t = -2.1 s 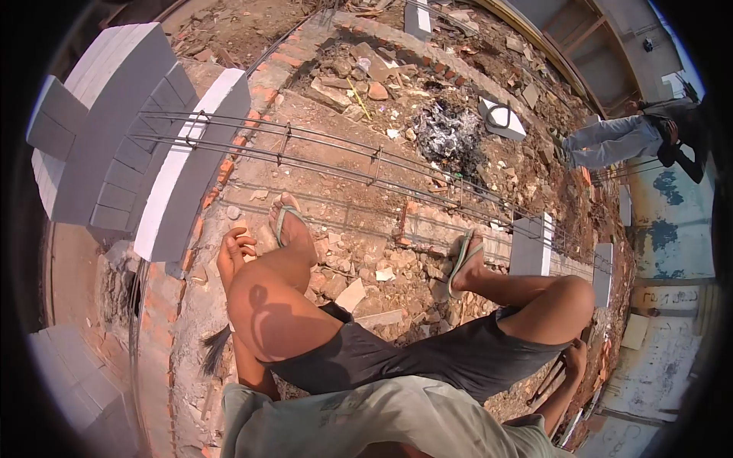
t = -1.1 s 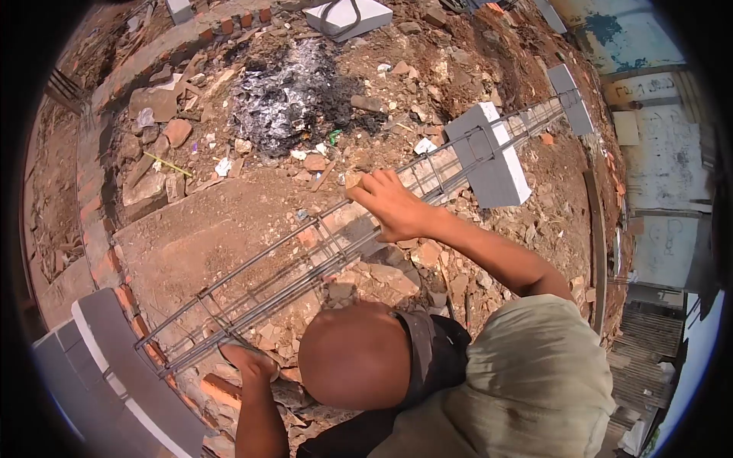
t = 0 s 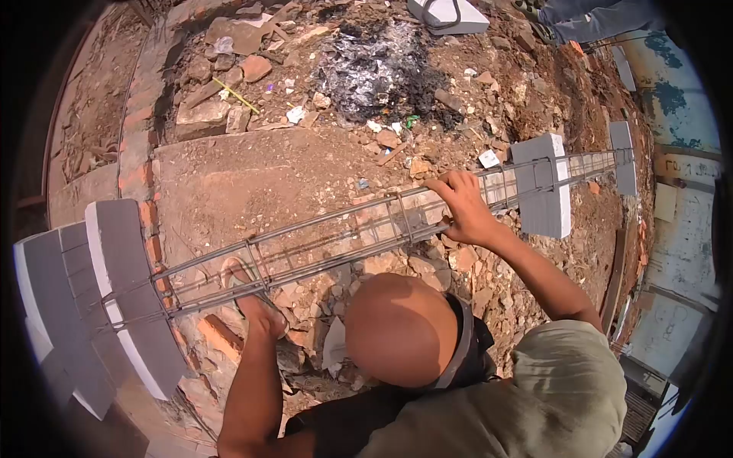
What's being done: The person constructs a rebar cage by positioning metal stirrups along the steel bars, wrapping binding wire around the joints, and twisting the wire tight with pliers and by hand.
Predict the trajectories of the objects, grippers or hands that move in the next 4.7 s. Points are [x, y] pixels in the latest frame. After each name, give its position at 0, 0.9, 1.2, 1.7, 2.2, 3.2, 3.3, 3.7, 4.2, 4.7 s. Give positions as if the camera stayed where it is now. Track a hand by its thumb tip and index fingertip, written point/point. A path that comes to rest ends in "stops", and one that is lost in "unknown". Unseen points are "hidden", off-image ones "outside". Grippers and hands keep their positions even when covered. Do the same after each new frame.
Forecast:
long steel rebar cage with spaced stirrups: [418, 214] [403, 218] [519, 157] stops
bundle of dark binding wire: [258, 402] [258, 402] [266, 382] [260, 376] [191, 442] hidden hidden hidden hidden hidden
dark metal pliers: [472, 303] [472, 303] [472, 303] [472, 303] [475, 324] outside hidden hidden hidden hidden
left hand: [220, 279]/[231, 275] [158, 415]/[160, 411] [259, 375]/[242, 379] [246, 308]/[231, 317] [184, 407]/[184, 413] unknown
right hand: [451, 219]/[429, 185] [427, 215]/[418, 179] [475, 275]/[453, 232] [466, 315]/[467, 313] [462, 337]/[474, 334] outside unknown

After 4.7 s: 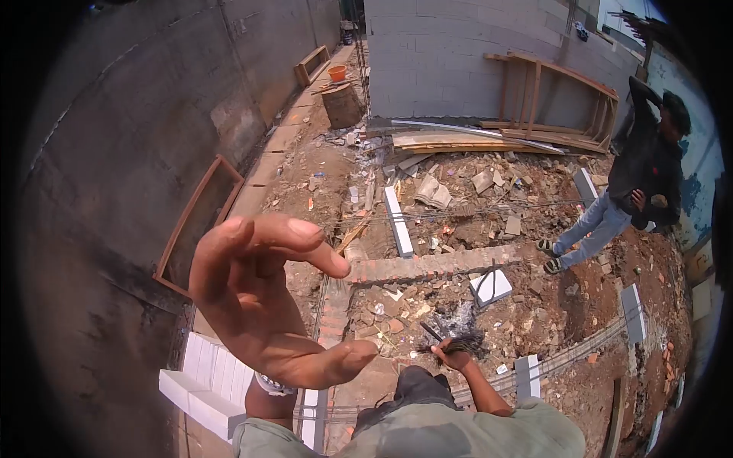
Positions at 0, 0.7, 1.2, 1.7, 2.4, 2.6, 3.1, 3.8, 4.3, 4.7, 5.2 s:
bundle of dark binding wire: [464, 343] [473, 337] [478, 334] [449, 317] [469, 274] [479, 238] [451, 205] [455, 254] [445, 251] [447, 246] [449, 244]
dark metal pliers: [434, 335] [449, 339] [458, 341] [457, 310] [456, 274] [469, 241] [466, 248] [463, 254] [453, 253] stops
left hand: [368, 364]/[266, 260] [229, 230]/[124, 188] [216, 162]/[204, 148] [323, 315]/[316, 324] [353, 211]/[348, 220] [380, 233]/[367, 248] [397, 209]/[391, 222] [420, 218]/[418, 221] [437, 232]/[436, 237] [438, 230]/[439, 236] [440, 229]/[440, 231]
right hand: [431, 352]/[442, 358] [478, 366]/[484, 369] [452, 357]/[458, 362] [422, 344]/[424, 343] [451, 273]/[453, 281] [465, 239]/[469, 248] [452, 207]/[464, 221] [453, 259]/[460, 261] [445, 254]/[450, 258] stops

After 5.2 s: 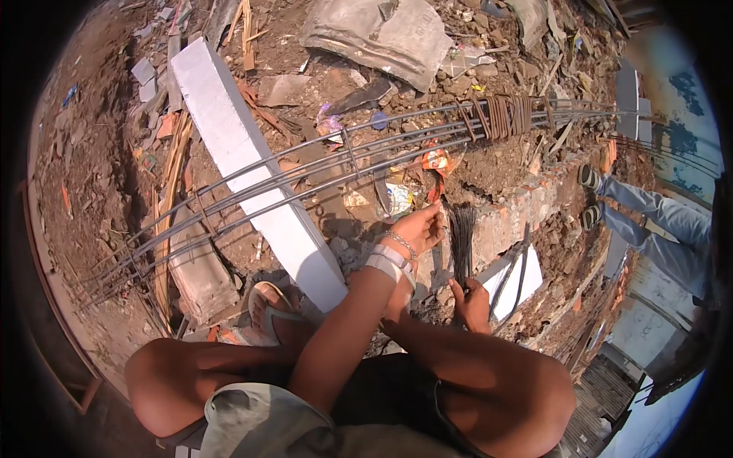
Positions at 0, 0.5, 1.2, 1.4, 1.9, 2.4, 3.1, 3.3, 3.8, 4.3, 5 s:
bundle of dark binding wire: [462, 246] [465, 252] [464, 250] [472, 262] [494, 317] [472, 253] hidden hidden hidden hidden hidden
dark metal pliers: [470, 263] hidden hidden hidden [481, 295] [487, 261] hidden hidden hidden hidden hidden
thin strands of binding wire: hidden [452, 223] [447, 214] [457, 218] [478, 169] [444, 41] hidden hidden hidden [78, 255] [59, 209]
left hand: [439, 202]/[439, 213] [450, 211]/[447, 218] [441, 203]/[441, 218] [451, 200]/[453, 215] [453, 114]/[468, 136] outside unknown
right hand: [452, 283]/[464, 292] [452, 287]/[466, 296] [455, 286]/[466, 291] [462, 298]/[475, 300] [493, 354]/[499, 355] [472, 286]/[478, 284] unknown

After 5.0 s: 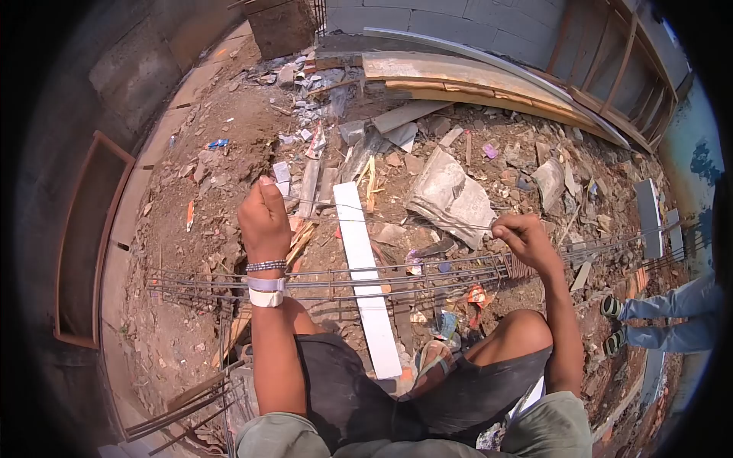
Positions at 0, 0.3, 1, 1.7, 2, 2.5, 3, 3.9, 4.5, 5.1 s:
thin strands of binding wire: [384, 223] [394, 234] [451, 191] [480, 209] [491, 211] [487, 209] [471, 201] [470, 219] [464, 219] [449, 217]
left hand: [266, 178]/[269, 203] [296, 178]/[270, 180] [420, 229]/[408, 250] [458, 240]/[448, 264] [465, 249]/[453, 268] [457, 250]/[448, 276] [445, 248]/[441, 281] [444, 245]/[433, 279] [441, 241]/[429, 276] [427, 235]/[422, 273]
right hand: [494, 230]/[497, 233] [490, 241]/[492, 239] [526, 176]/[500, 155] [519, 175]/[513, 163] [536, 167]/[532, 154] [550, 167]/[545, 141] [512, 186]/[518, 152] [531, 195]/[513, 175] [527, 167]/[501, 168] [508, 177]/[484, 163]

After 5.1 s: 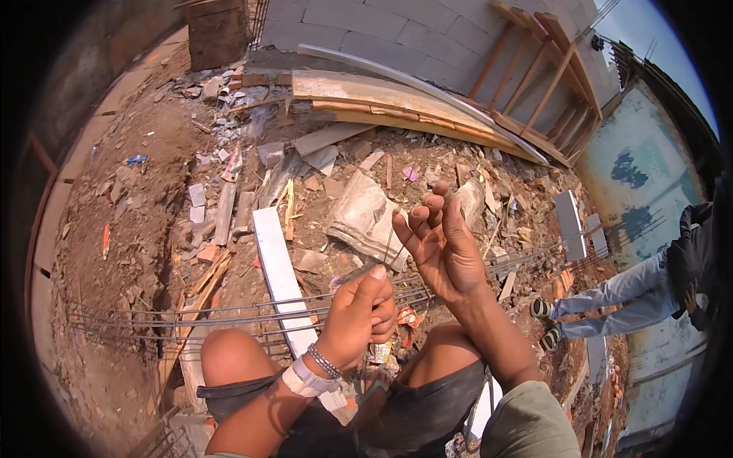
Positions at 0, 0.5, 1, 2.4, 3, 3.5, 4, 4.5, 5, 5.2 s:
thin strands of binding wire: [402, 244] [404, 245] [415, 246] [417, 265] [374, 237] [338, 237] [289, 273] [288, 297] [294, 291] [303, 263]
left hand: [378, 265]/[375, 305] [384, 269]/[377, 309] [391, 277]/[390, 314] [403, 296]/[402, 322] [360, 265]/[353, 231] [302, 241]/[333, 232] [124, 231]/[148, 233] [104, 237]/[123, 236] [107, 230]/[124, 228] [107, 229]/[125, 229]
right hand: [464, 201]/[439, 188] [456, 205]/[444, 195] [458, 197]/[450, 190] [460, 191]/[446, 175] [393, 232]/[389, 235] [333, 267]/[336, 271] [386, 291]/[394, 297] [394, 308]/[418, 323] [413, 293]/[402, 314] [425, 269]/[409, 281]

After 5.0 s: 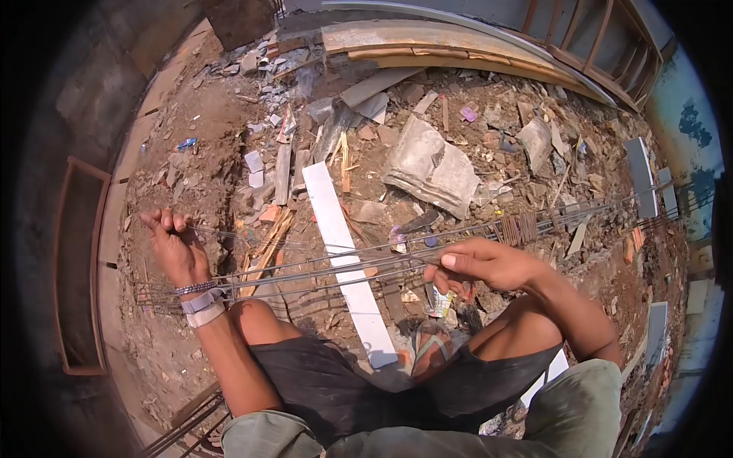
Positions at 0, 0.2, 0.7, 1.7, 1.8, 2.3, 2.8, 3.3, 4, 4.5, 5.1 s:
thin strands of binding wire: [312, 250] [321, 220] [293, 235] [274, 263] [271, 269] [269, 269] [271, 276] [309, 285] [288, 255] [299, 231] [294, 233]
left hand: [143, 219]/[158, 213] [143, 218]/[160, 213] [142, 215]/[162, 211] [121, 238]/[141, 230] [119, 240]/[138, 232] [119, 245]/[136, 234] [119, 249]/[135, 239] [126, 241]/[136, 236] [127, 242]/[139, 220] [174, 208]/[194, 201] [172, 204]/[187, 213]
right hand: [445, 250]/[436, 274] [461, 221]/[447, 235] [493, 231]/[498, 261] [468, 275]/[466, 278] [468, 271]/[469, 285] [463, 282]/[463, 283] [453, 302]/[452, 295] [435, 316]/[421, 311] [433, 291]/[434, 301] [384, 257]/[382, 248] [378, 245]/[384, 255]

